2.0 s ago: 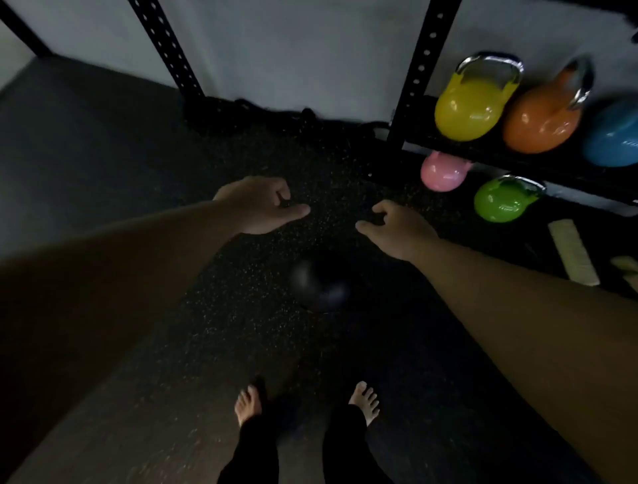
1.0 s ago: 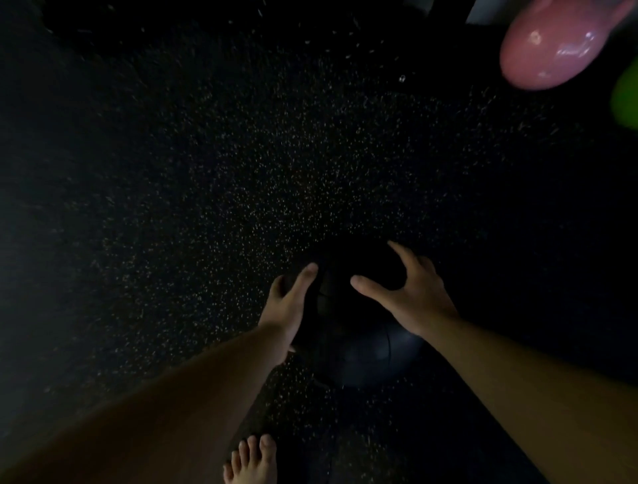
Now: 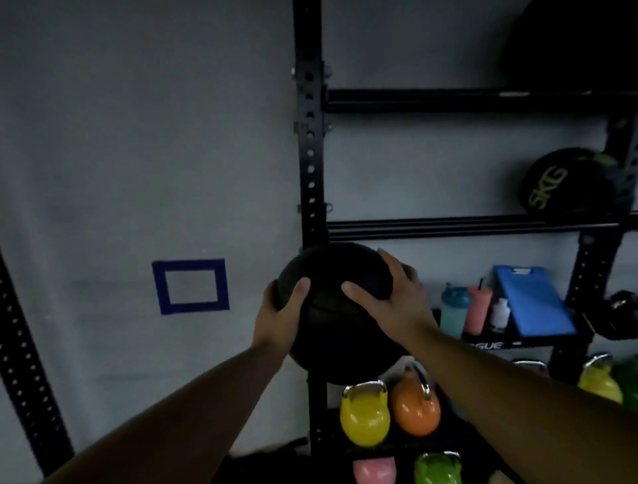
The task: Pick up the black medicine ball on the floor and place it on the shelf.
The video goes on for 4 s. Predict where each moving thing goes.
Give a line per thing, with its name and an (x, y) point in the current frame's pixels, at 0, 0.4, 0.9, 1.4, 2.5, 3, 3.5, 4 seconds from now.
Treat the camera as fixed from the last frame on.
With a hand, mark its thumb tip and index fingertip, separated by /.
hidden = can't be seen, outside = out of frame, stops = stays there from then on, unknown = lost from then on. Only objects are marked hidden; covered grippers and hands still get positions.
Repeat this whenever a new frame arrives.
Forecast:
small black medicine ball: (341, 312) (417, 222) (375, 185) (364, 190) (378, 197) stops
left hand: (304, 278)/(291, 277) (389, 187)/(350, 187) (362, 163)/(343, 159) (357, 174)/(352, 161) (521, 224)/(500, 219) outside unknown
right hand: (349, 286)/(379, 247) (433, 199)/(458, 163) (383, 170)/(402, 152) (365, 170)/(370, 156) (617, 227)/(617, 229) outside unknown

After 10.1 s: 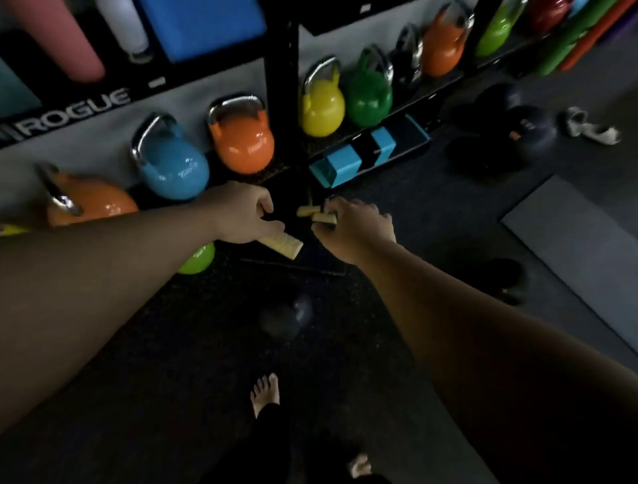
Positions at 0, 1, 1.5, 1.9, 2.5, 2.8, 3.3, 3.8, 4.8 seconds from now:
small black medicine ball: (285, 314) (284, 310) (283, 278) (273, 107) hidden hidden hidden hidden hidden
left hand: (287, 233)/(273, 220) (271, 290)/(263, 309) (268, 264)/(252, 281) (246, 87)/(233, 114) unknown
right hand: (311, 228)/(325, 214) (273, 313)/(280, 283) (273, 283)/(281, 246) (258, 126)/(275, 48) unknown

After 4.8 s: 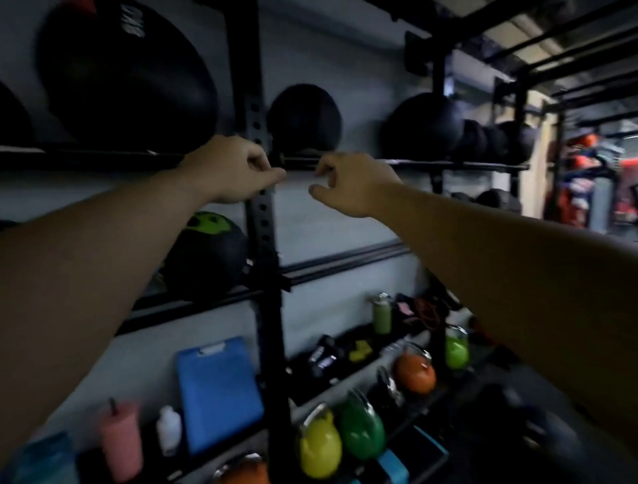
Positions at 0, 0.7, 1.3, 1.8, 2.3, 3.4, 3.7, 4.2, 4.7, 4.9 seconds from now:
small black medicine ball: hidden outside outside outside outside outside (566, 427) (516, 283) (411, 222) (377, 220)
left hand: (302, 177)/(280, 186) outside/(620, 354) outside outside outside outside (554, 401)/(516, 412) (502, 255)/(463, 272) (412, 194)/(364, 207) (378, 197)/(334, 206)
right hand: (320, 194)/(329, 182) outside outside outside outside outside (581, 409)/(574, 388) (528, 263)/(513, 239) (423, 205)/(421, 182) (389, 206)/(388, 182)

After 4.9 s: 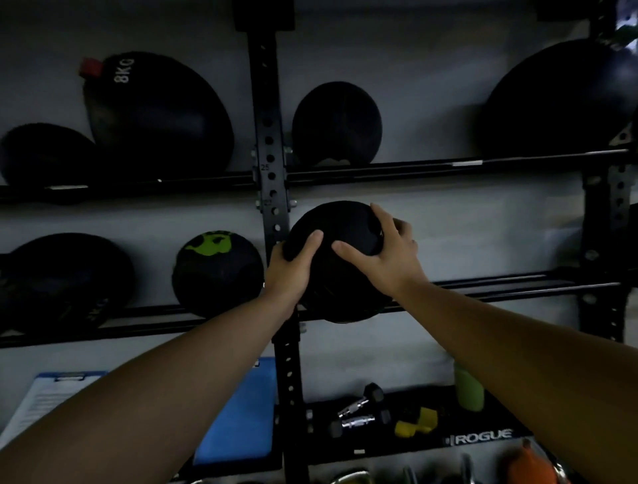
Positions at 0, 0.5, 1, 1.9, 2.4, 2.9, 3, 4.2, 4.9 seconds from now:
small black medicine ball: (341, 261) (333, 276) (338, 282) (333, 281) stops
left hand: (321, 229)/(300, 236) (326, 241)/(328, 237) (349, 246)/(347, 251) (415, 292)/(399, 279) outside unknown
right hand: (337, 243)/(372, 203) (333, 242)/(331, 233) (345, 245)/(340, 246) (473, 283)/(476, 259) unknown

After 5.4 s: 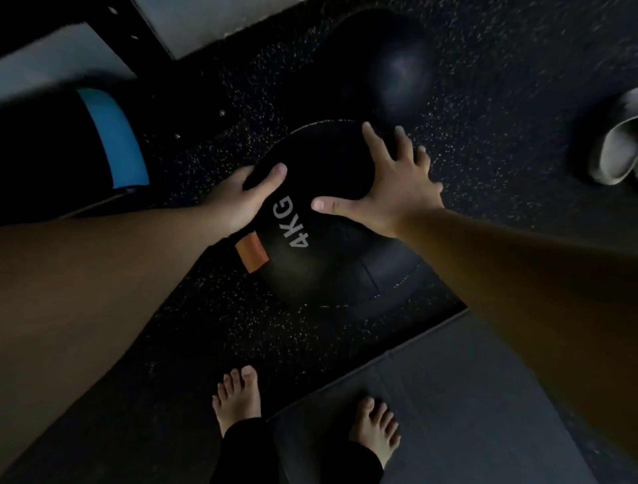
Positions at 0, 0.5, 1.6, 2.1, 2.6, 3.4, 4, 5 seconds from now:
black 4KG medicine ball with orange tab: (334, 215) (339, 223) outside hidden hidden hidden hidden hidden
left hand: (289, 166)/(267, 177) (239, 351)/(229, 332) outside unknown
right hand: (314, 202)/(367, 126) (345, 189)/(397, 128) unknown

